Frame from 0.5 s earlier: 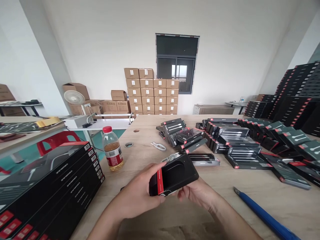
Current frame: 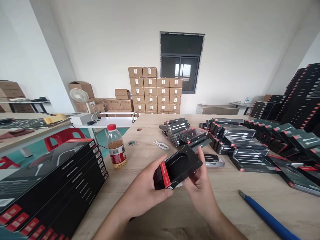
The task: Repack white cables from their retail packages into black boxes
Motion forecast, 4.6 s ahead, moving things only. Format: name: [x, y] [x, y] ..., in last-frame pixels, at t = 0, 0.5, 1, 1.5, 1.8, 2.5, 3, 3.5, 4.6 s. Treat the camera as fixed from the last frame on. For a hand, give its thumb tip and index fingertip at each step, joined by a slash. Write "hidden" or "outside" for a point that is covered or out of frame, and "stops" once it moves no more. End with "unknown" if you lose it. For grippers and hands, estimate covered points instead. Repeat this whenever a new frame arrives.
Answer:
black cable box with red stripe: [153, 184] [163, 174] [171, 185] [177, 196] [180, 200] [180, 204] [181, 206] [180, 176] [36, 147]
black plastic tray: [179, 167] [171, 167] [172, 160] hidden hidden hidden hidden hidden hidden
left hand: [169, 190]/[167, 156] [173, 180]/[163, 149] [158, 164]/[164, 164] [167, 179]/[173, 177] [172, 183]/[178, 176] [168, 182]/[179, 183] [169, 195]/[181, 190] [177, 198]/[171, 158] [65, 151]/[64, 121]
right hand: [183, 171]/[197, 148] [185, 171]/[183, 156] [179, 181]/[184, 158] [190, 179]/[192, 163] [195, 176]/[191, 177] [196, 181]/[192, 183] [200, 195]/[194, 191] [191, 164]/[188, 160] [177, 181]/[168, 184]

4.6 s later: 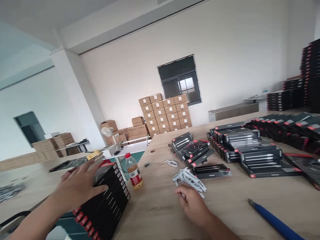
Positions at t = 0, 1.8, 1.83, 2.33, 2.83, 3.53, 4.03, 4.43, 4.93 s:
black cable box with red stripe: [93, 177] [94, 187] stops
black cable box with red stripe: [212, 171] [210, 177] [210, 179] [171, 179] [158, 183] [159, 181] [160, 181] [159, 182] [163, 184]
blue utility knife: [275, 222] [275, 222] [275, 222] hidden hidden [175, 190] [173, 192] [173, 192] [174, 186]
left hand: [106, 177]/[104, 158] [159, 183]/[159, 174] [161, 183]/[161, 174] [176, 192]/[170, 173] [152, 175]/[162, 174] [154, 175]/[164, 174] [154, 175]/[164, 174] [154, 174]/[165, 174] [157, 175]/[169, 177]
right hand: [183, 193]/[176, 196] [221, 183]/[207, 172] [222, 184]/[207, 173] [211, 192]/[208, 182] unknown

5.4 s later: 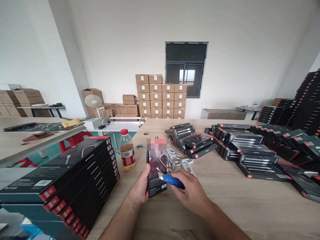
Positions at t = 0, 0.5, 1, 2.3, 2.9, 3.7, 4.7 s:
black cable box with red stripe: [157, 168] [158, 168] [157, 168] [171, 184] [156, 163] [164, 167] [166, 173]
blue utility knife: [173, 180] [173, 180] [173, 181] [191, 164] [173, 176] [180, 184] [242, 206]
left hand: [151, 162]/[164, 162] [152, 163]/[164, 162] [150, 161]/[164, 163] [163, 163]/[178, 180] [158, 165]/[160, 156] [168, 179]/[167, 163] [160, 161]/[173, 169]
right hand: [174, 184]/[168, 177] [174, 184]/[167, 178] [174, 184]/[168, 178] [186, 169]/[186, 160] [173, 181]/[171, 176] [176, 170]/[178, 172] [180, 170]/[190, 178]

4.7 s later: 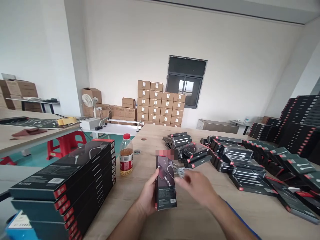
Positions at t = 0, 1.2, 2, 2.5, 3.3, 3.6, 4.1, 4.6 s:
black cable box with red stripe: [166, 181] [166, 192] [174, 187] [176, 187] [176, 196] [177, 195] [183, 197] [187, 185]
clear plastic wrap: [176, 169] [187, 181] [166, 175] [164, 171] [163, 176] [162, 176] [165, 180] [178, 204]
left hand: [161, 168]/[173, 177] [166, 179]/[173, 186] [171, 174]/[166, 181] [166, 174]/[163, 182] [161, 174]/[160, 180] [161, 173]/[163, 181] [164, 179]/[165, 185] [178, 206]/[178, 210]
right hand: [179, 178]/[188, 187] [191, 173]/[194, 183] [176, 186]/[172, 185] [176, 185]/[175, 188] [177, 198]/[178, 199] [179, 200]/[181, 202] [184, 195]/[179, 194] [189, 178]/[185, 178]

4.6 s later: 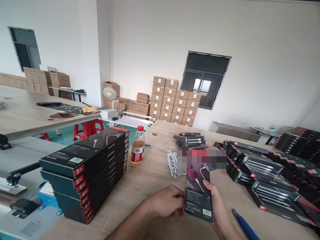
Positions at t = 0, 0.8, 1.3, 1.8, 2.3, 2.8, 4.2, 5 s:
black cable box with red stripe: [198, 187] [176, 182] [179, 193] [181, 203] [177, 195] [183, 185] [186, 187] [174, 182]
clear plastic wrap: [185, 203] [192, 217] outside hidden hidden hidden hidden hidden
left hand: [186, 206]/[186, 211] [168, 164]/[176, 170] unknown
right hand: [201, 180]/[196, 179] [195, 193]/[185, 192] unknown

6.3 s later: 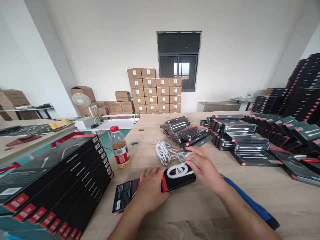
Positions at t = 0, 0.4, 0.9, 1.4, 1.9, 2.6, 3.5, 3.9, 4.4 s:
black cable box with red stripe: [139, 191] [136, 195] [139, 196] [139, 196] [139, 196] [139, 196] [137, 189] [148, 180] [162, 179]
black plastic tray: [181, 178] [177, 182] [177, 182] [177, 182] [177, 182] [177, 182] [174, 160] [169, 164] [179, 173]
coiled white cable: [178, 171] [174, 169] [170, 171] [173, 177] [174, 179] [163, 167] [165, 147] stops
left hand: [165, 193]/[170, 171] [171, 176]/[169, 163] [170, 172]/[169, 174] [173, 175]/[170, 180] [174, 177]/[174, 178] [165, 164]/[164, 168] [163, 179]/[160, 157] [166, 176]/[161, 148] [175, 187]/[177, 160]
right hand: [187, 160]/[186, 164] [186, 158]/[185, 162] [183, 159]/[178, 159] [179, 175]/[176, 172] [175, 177]/[176, 178] [186, 156]/[181, 154] [193, 150]/[190, 146] [177, 167]/[169, 158] [184, 175]/[173, 159]

